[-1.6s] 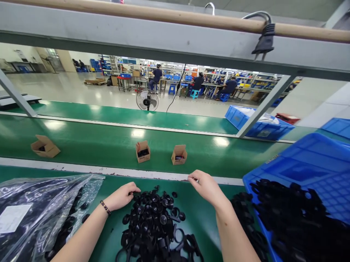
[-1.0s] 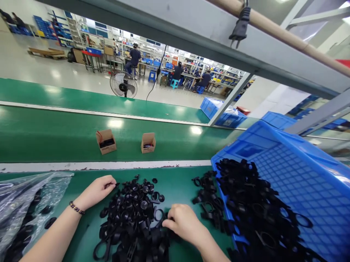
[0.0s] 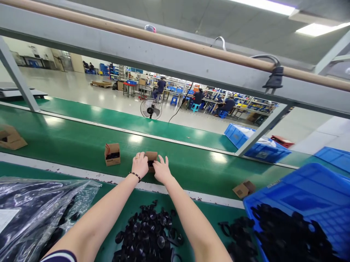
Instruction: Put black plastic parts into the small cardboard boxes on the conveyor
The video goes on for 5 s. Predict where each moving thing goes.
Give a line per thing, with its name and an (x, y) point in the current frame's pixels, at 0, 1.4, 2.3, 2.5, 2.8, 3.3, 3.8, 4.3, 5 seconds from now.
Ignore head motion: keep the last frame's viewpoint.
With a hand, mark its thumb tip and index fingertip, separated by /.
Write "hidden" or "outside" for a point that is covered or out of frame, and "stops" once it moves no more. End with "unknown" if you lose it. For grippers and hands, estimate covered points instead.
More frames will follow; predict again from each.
small black plastic cap: hidden (119, 239) (132, 196) (135, 197) (134, 200) (134, 198) (135, 195) (147, 181) (133, 179)
black plastic ring clip: hidden outside (183, 217) (184, 218) (185, 215) (184, 175) (173, 173) hidden hidden
left hand: (147, 162)/(149, 161) (117, 238)/(111, 248) (131, 196)/(134, 197) (134, 197)/(135, 199) (137, 201)/(135, 200) (134, 199)/(135, 203) (134, 198)/(136, 200) (146, 186)/(149, 186) (134, 180)/(137, 178)
right hand: (157, 170)/(153, 166) outside (191, 226)/(186, 226) (188, 224)/(186, 227) (188, 225)/(185, 228) (188, 179)/(185, 179) (178, 178)/(174, 176) (171, 182)/(167, 173) (175, 187)/(171, 184)

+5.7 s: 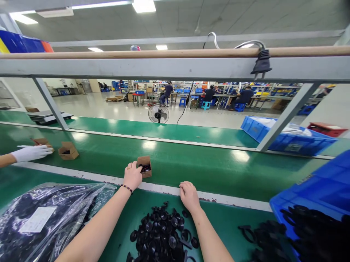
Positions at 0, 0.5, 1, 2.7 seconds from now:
left hand: (139, 172)/(142, 168) (129, 178)/(132, 166) (125, 224)/(126, 230) (149, 190)/(151, 194)

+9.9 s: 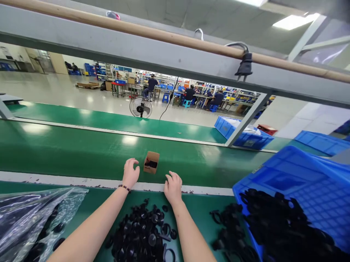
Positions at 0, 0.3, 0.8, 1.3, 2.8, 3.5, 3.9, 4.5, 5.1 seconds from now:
small black plastic cap: hidden hidden (125, 218) (123, 216) (131, 192) stops
black plastic ring clip: hidden hidden hidden hidden (174, 191) (163, 190) (162, 190) (165, 191) (200, 168)
left hand: (138, 167)/(139, 164) (122, 195)/(124, 198) (124, 217)/(121, 221) (122, 215)/(119, 220) (130, 194)/(130, 197) stops
right hand: (168, 181)/(166, 176) (164, 188)/(164, 191) (165, 209)/(164, 207) (168, 199)/(166, 201) (179, 200)/(176, 200) (165, 196)/(163, 197) (166, 196)/(163, 197) (168, 197)/(164, 197) (204, 170)/(202, 170)

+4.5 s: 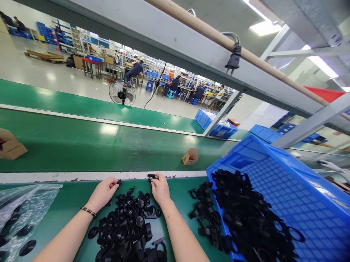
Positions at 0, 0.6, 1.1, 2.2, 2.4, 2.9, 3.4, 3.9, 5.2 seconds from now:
small black plastic cap: (119, 182) (119, 180) (119, 181) (136, 168) (150, 153) hidden hidden hidden hidden
black plastic ring clip: (151, 177) (183, 154) (176, 156) hidden hidden hidden hidden hidden hidden
small black plastic cap: hidden hidden hidden hidden hidden hidden hidden (117, 197) (116, 190)
left hand: (118, 184)/(117, 186) (118, 182)/(116, 186) (118, 182)/(117, 185) (135, 170)/(134, 171) (149, 154)/(149, 157) (123, 166)/(125, 165) (116, 196)/(119, 192) (117, 196)/(117, 199) (115, 189)/(116, 193)
right hand: (154, 182)/(150, 182) (187, 156)/(185, 156) (178, 159)/(176, 158) (166, 173)/(164, 166) (166, 172)/(164, 166) (163, 171)/(160, 168) (160, 172)/(156, 172) (164, 173)/(162, 174) (152, 178)/(153, 178)

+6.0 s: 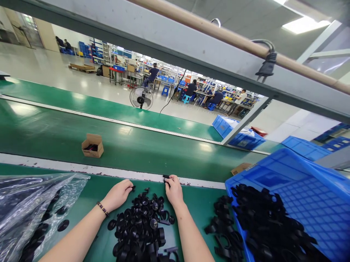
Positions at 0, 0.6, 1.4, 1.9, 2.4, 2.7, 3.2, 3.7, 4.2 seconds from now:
small black plastic cap: (133, 188) (133, 186) (134, 186) (134, 186) (134, 186) (133, 185) (133, 185) (133, 186) (153, 173)
black plastic ring clip: (166, 178) (166, 179) (166, 179) (166, 179) (168, 178) (203, 164) (196, 166) (189, 164) hidden
left hand: (131, 187)/(133, 190) (131, 186)/(132, 189) (132, 187)/(132, 190) (132, 187)/(132, 190) (132, 187)/(132, 190) (132, 186)/(132, 189) (132, 185)/(132, 189) (131, 185)/(132, 188) (153, 174)/(151, 177)
right hand: (168, 183)/(165, 181) (168, 183)/(166, 181) (168, 184)/(164, 181) (168, 184)/(164, 182) (173, 182)/(168, 180) (203, 167)/(200, 167) (201, 170)/(197, 168) (192, 168)/(188, 166) (184, 179)/(180, 175)

